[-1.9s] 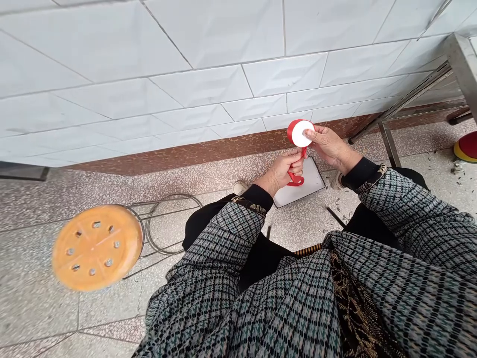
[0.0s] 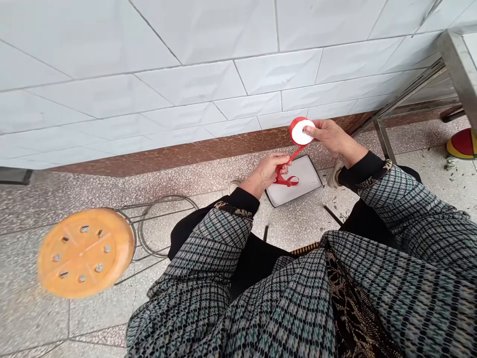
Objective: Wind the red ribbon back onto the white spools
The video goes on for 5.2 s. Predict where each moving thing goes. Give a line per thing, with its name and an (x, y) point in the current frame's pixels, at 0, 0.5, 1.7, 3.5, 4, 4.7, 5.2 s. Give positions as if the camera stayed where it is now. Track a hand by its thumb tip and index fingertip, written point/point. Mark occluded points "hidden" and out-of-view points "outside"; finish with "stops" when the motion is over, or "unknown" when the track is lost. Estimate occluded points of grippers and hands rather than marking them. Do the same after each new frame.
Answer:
white spool of red ribbon: (301, 131) (298, 144) (296, 138) (279, 140) (283, 145) (279, 148) (280, 149)
left hand: (293, 158)/(287, 162) (291, 154)/(282, 161) (288, 156)/(285, 119) (271, 128)/(277, 133) (280, 137)/(281, 140) (277, 135)/(281, 145) (276, 132)/(281, 146)
right hand: (295, 127)/(300, 134) (295, 148)/(300, 145) (294, 130)/(293, 134) unknown

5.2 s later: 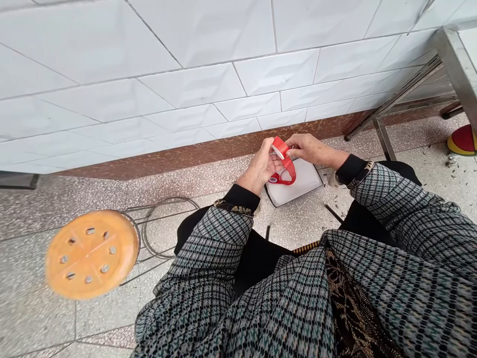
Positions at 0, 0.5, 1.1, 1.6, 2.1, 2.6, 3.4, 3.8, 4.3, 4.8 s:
white spool of red ribbon: (279, 148) (278, 148) (285, 131) (290, 128) (292, 135) (290, 144) (287, 131) (286, 149) stops
left hand: (275, 132)/(281, 145) (276, 132)/(281, 146) (279, 131)/(290, 144) (296, 149)/(296, 157) (291, 160)/(291, 148) (289, 158)/(286, 161) (284, 162)/(285, 164) (274, 157)/(268, 136) (281, 157)/(289, 134) (265, 146)/(278, 138)
right hand: (287, 154)/(283, 154) (285, 155)/(283, 153) (279, 134)/(290, 140) (289, 136)/(294, 135) (291, 143)/(296, 137) (291, 151)/(296, 149) (289, 144)/(293, 140) (294, 160)/(293, 152) (296, 162)/(290, 156) (297, 161)/(293, 156)

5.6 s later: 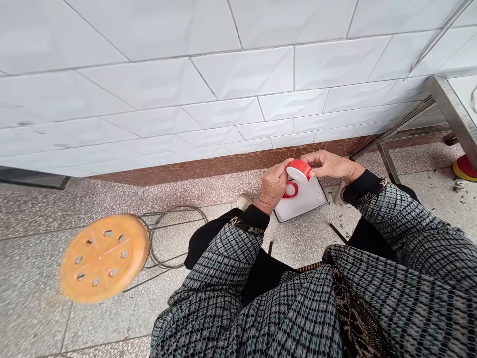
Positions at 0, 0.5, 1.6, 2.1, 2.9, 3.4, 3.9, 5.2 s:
white spool of red ribbon: (298, 170) (296, 172) (293, 167) (294, 166) (297, 153) (293, 153) (298, 149) (291, 165)
left hand: (285, 166)/(292, 160) (280, 163)/(287, 162) (276, 160)/(284, 157) (290, 164)/(293, 171) (301, 163)/(298, 170) (280, 151)/(292, 171) (298, 162)/(296, 169) (286, 156)/(291, 172)
right hand: (306, 178)/(303, 174) (303, 180)/(300, 175) (302, 175)/(298, 173) (298, 171)/(297, 169) (294, 158)/(297, 159) (294, 165)/(298, 160) (298, 161)/(302, 155) (295, 172)/(294, 172)

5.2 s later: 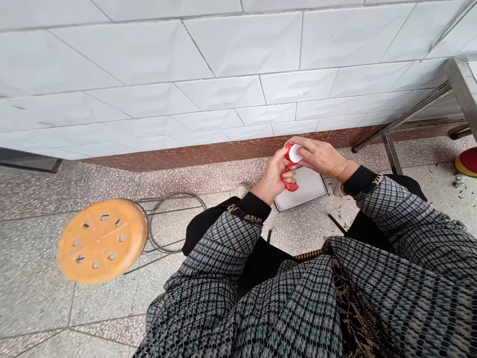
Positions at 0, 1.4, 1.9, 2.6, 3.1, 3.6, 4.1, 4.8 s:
white spool of red ribbon: (293, 152) (297, 145) (302, 146) (307, 142) (305, 145) (302, 151) (300, 158) (303, 152)
left hand: (289, 142)/(292, 159) (298, 145)/(295, 159) (299, 156)/(299, 162) (304, 159)/(301, 166) (303, 156)/(299, 165) (295, 145)/(291, 164) (300, 148)/(293, 165) (295, 144)/(297, 161)
right hand: (296, 159)/(296, 159) (298, 151)/(299, 152) (302, 151)/(304, 152) (308, 146)/(308, 147) (309, 146)/(307, 148) (308, 150)/(302, 143) (305, 154)/(299, 152) (304, 156)/(294, 145)

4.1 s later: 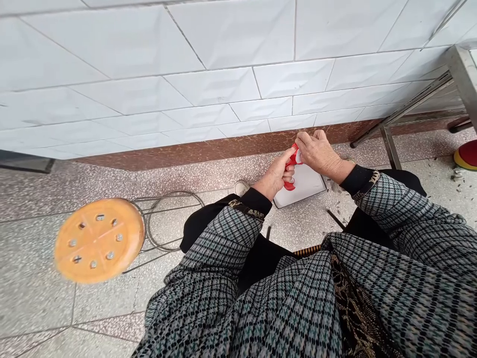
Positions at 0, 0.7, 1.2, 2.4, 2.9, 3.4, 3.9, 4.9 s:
white spool of red ribbon: (297, 154) (300, 147) (296, 144) (301, 142) (304, 152) (304, 160) (304, 158) (302, 137)
left hand: (297, 143)/(290, 161) (291, 139)/(294, 157) (288, 137)/(293, 155) (297, 157)/(296, 160) (298, 149)/(284, 162) unknown
right hand: (302, 149)/(296, 147) (301, 152)/(291, 140) (296, 153)/(294, 147) (298, 151)/(299, 147) (304, 159)/(305, 154) (306, 160)/(304, 156) (306, 159)/(304, 156) (299, 142)/(301, 141)

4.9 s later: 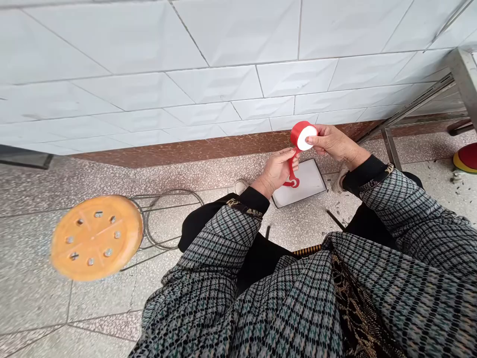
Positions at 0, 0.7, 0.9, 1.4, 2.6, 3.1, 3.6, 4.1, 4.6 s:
white spool of red ribbon: (304, 136) (304, 147) (304, 150) (304, 154) (302, 150) (297, 149) (296, 152) (295, 150) (292, 145)
right hand: (302, 141)/(303, 140) (302, 154)/(301, 149) (305, 156)/(304, 152) (307, 158)/(305, 153) (304, 155)/(303, 149) (307, 142)/(305, 146) (306, 145)/(305, 148) (307, 145)/(305, 146) (311, 140)/(304, 138)

